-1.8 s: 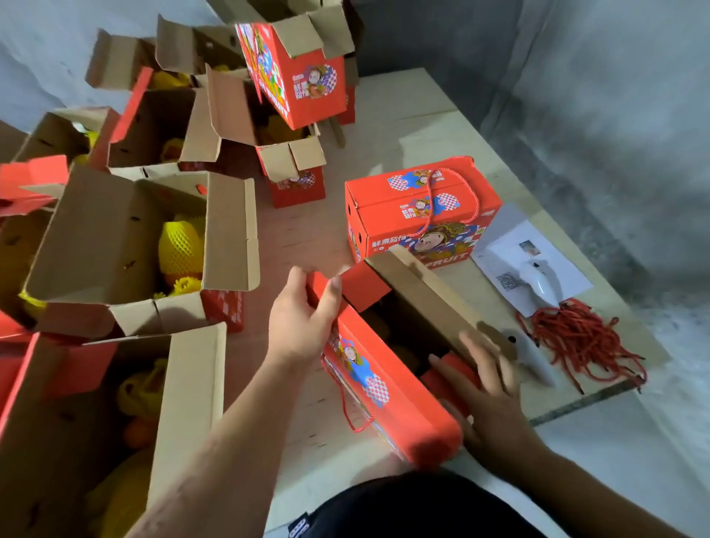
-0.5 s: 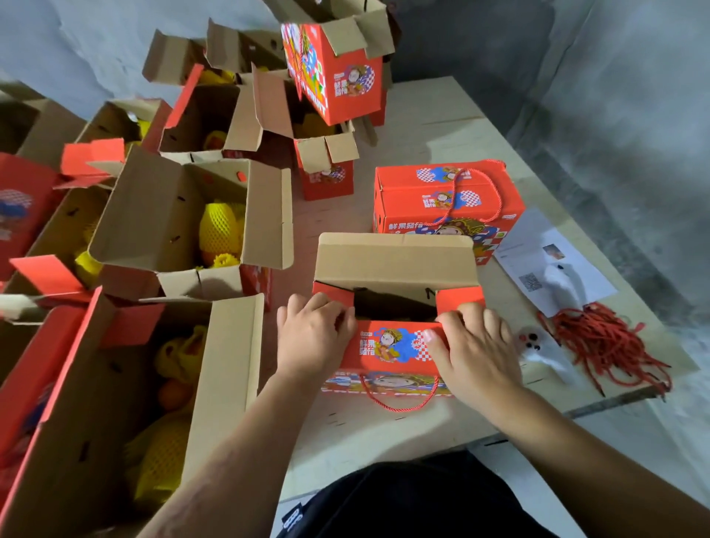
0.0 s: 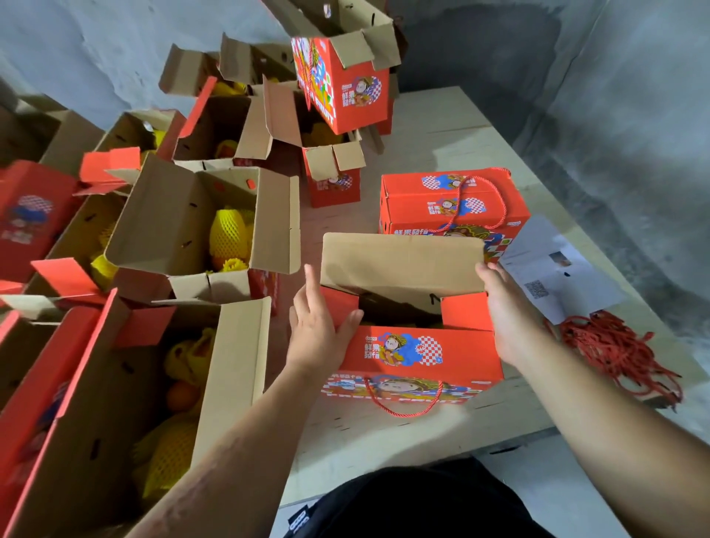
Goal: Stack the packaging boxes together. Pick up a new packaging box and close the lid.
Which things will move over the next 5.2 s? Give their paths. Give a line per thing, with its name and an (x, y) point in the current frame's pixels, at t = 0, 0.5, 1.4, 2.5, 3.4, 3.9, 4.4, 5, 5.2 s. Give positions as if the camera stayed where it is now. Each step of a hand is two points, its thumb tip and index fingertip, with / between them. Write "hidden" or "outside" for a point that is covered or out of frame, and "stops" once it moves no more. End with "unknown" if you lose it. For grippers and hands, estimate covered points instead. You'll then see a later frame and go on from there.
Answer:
red fruit gift box: (408, 338) (405, 341) (399, 341) (420, 363) (417, 306) (448, 353) (450, 327) (454, 137) (456, 136)
left hand: (359, 309)/(308, 267) (367, 314)/(345, 291) (372, 304)/(355, 263) (349, 343)/(362, 355) (325, 279)/(310, 272) (366, 333)/(366, 331) (396, 303)/(384, 279) (418, 145)/(402, 145) (438, 152)/(422, 142)
right hand: (482, 263)/(484, 262) (443, 333)/(446, 289) (433, 318)/(436, 279) (373, 338)/(379, 345) (423, 146)/(454, 180) (460, 256)/(475, 285) (529, 312)/(524, 308) (545, 148)/(569, 71) (540, 139)/(565, 76)

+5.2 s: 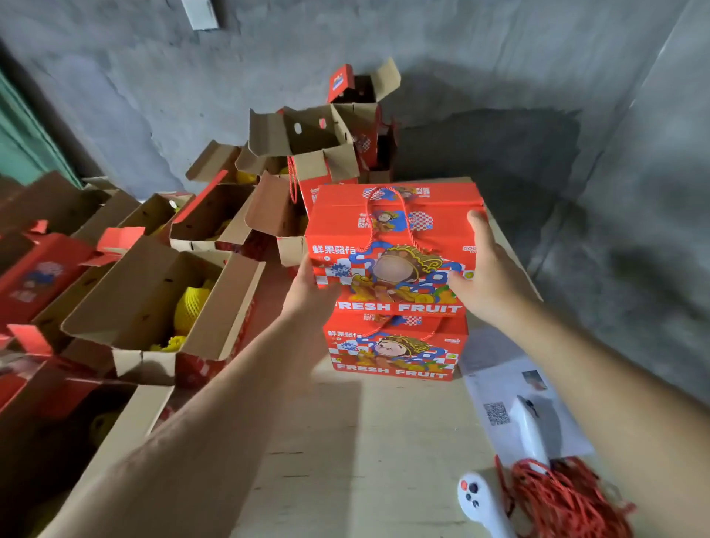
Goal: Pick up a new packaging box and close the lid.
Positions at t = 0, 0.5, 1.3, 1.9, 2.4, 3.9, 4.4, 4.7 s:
red fruit gift box: (72, 449) (72, 449) (113, 483) (266, 467) (272, 476) (289, 474) (295, 477) (294, 477)
left hand: (346, 271)/(337, 258) (303, 306)/(305, 293) (136, 497)/(133, 473) (260, 527)/(274, 501) (125, 433)/(141, 404) (208, 425)/(190, 410) (246, 451)/(251, 394) (242, 449)/(249, 387)
right hand: (448, 269)/(471, 213) (348, 316)/(395, 261) (146, 442)/(160, 400) (348, 499)/(389, 442) (299, 474)/(317, 441) (335, 445)/(373, 387) (303, 447)/(340, 400) (386, 517)/(352, 453)

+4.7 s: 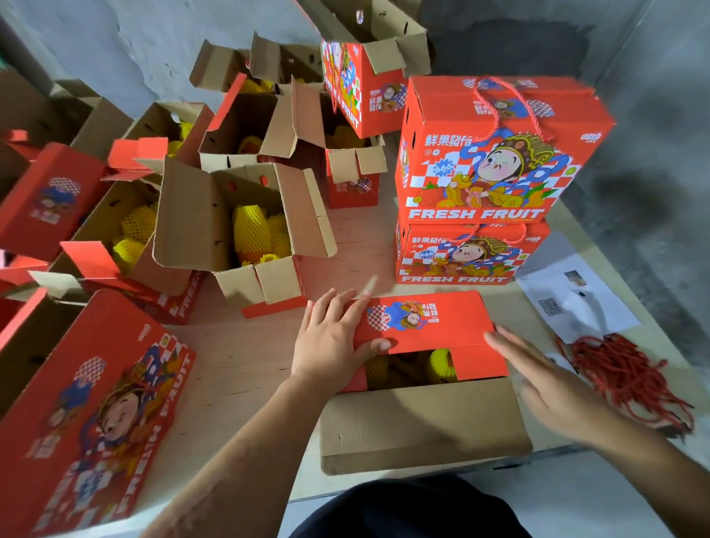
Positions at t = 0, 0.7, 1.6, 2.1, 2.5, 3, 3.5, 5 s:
red fruit gift box: (413, 366) (403, 356) (403, 354) (406, 357) (407, 356) (412, 352) (421, 329) (459, 338)
left hand: (390, 337)/(364, 288) (327, 310)/(344, 314) (401, 397)/(371, 330) (400, 401)/(367, 335) (403, 396)/(368, 332) (297, 334)/(308, 323) (346, 351)/(333, 339) (387, 313)/(362, 298)
right hand: (519, 380)/(490, 331) (464, 351)/(469, 326) (432, 346)/(442, 316) (418, 359)/(431, 317) (414, 340)/(413, 309) (474, 310)/(511, 277) (457, 258)/(466, 242) (504, 334)/(488, 308)

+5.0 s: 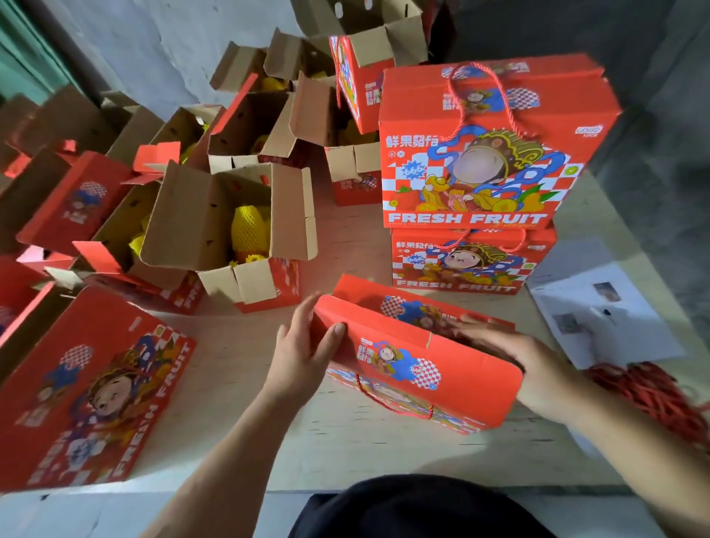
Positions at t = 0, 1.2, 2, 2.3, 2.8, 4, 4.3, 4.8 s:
left hand: (337, 325)/(325, 306) (382, 402)/(370, 318) (388, 406)/(370, 337) (390, 408)/(374, 343) (399, 404)/(367, 344) (389, 343)/(365, 292) (387, 343)/(362, 288) (388, 406)/(366, 342)
right hand: (464, 358)/(445, 328) (409, 405)/(427, 307) (441, 334)/(428, 306) (436, 353)/(402, 299) (431, 344)/(411, 300) (432, 349)/(425, 306) (420, 345)/(421, 295) (421, 345)/(413, 294)

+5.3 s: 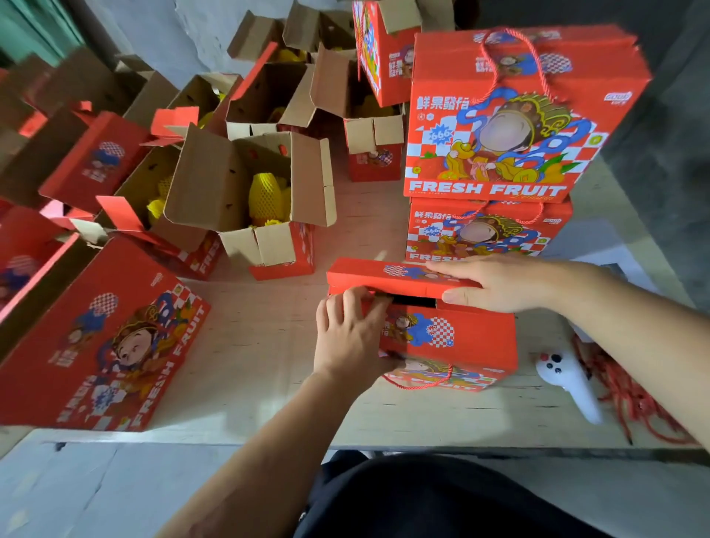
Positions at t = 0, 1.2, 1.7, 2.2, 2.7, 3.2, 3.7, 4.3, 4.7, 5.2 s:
red fruit gift box: (419, 325) (412, 317) (411, 319) (414, 321) (414, 321) (417, 324) (418, 321) (407, 299) (418, 311) (452, 335)
left hand: (401, 363)/(382, 298) (392, 289)/(377, 255) (395, 295)/(377, 257) (399, 301)/(375, 255) (398, 300)/(376, 256) (383, 360)/(388, 306) (374, 322)/(374, 349) (315, 213)/(327, 218) (353, 271)/(354, 271) (419, 280)/(402, 269)
right hand: (444, 295)/(422, 259) (440, 316)/(457, 285) (440, 377)/(461, 307) (471, 327)/(480, 332) (438, 307)/(450, 258) (443, 301)/(481, 285) (446, 318)/(450, 324) (491, 173)/(506, 196) (480, 218)/(513, 271) (484, 335)/(526, 309)

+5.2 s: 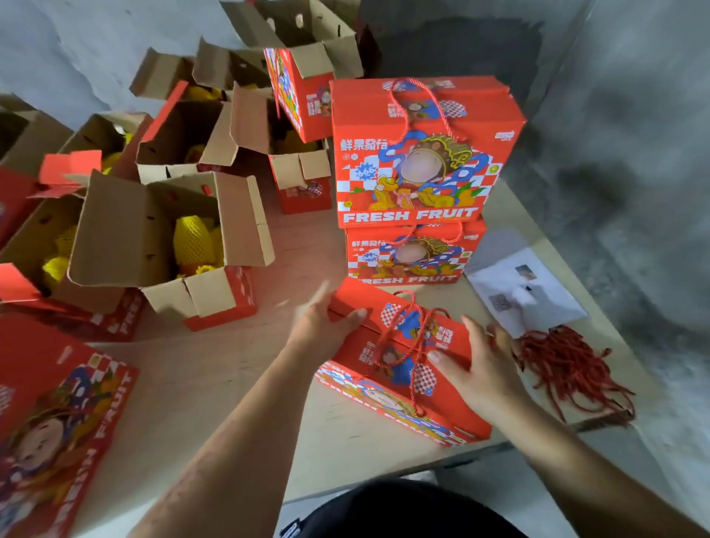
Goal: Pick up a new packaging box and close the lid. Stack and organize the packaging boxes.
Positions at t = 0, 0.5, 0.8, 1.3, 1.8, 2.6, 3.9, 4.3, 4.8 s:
red fruit gift box: (405, 361) (410, 346) (376, 344) (316, 316) (311, 302) (284, 250) (287, 232) stops
red fruit gift box: (181, 246) (181, 246) (181, 246) (181, 246) (191, 228) (185, 258) (392, 347) (405, 346) (399, 343)
left hand: (365, 309)/(347, 300) (331, 348)/(295, 356) (343, 330)/(321, 312) (312, 337)/(287, 305) (235, 269)/(220, 242) (205, 310)/(198, 307) (274, 341)/(282, 336) (283, 345)/(258, 350) (308, 297)/(312, 288)
right hand: (433, 353)/(464, 320) (445, 327)/(466, 291) (419, 361)/(429, 351) (355, 345)/(362, 334) (357, 342)/(356, 337) (312, 271)/(321, 273) (457, 307)/(468, 299) (530, 303)/(529, 293) (476, 309)/(463, 297)

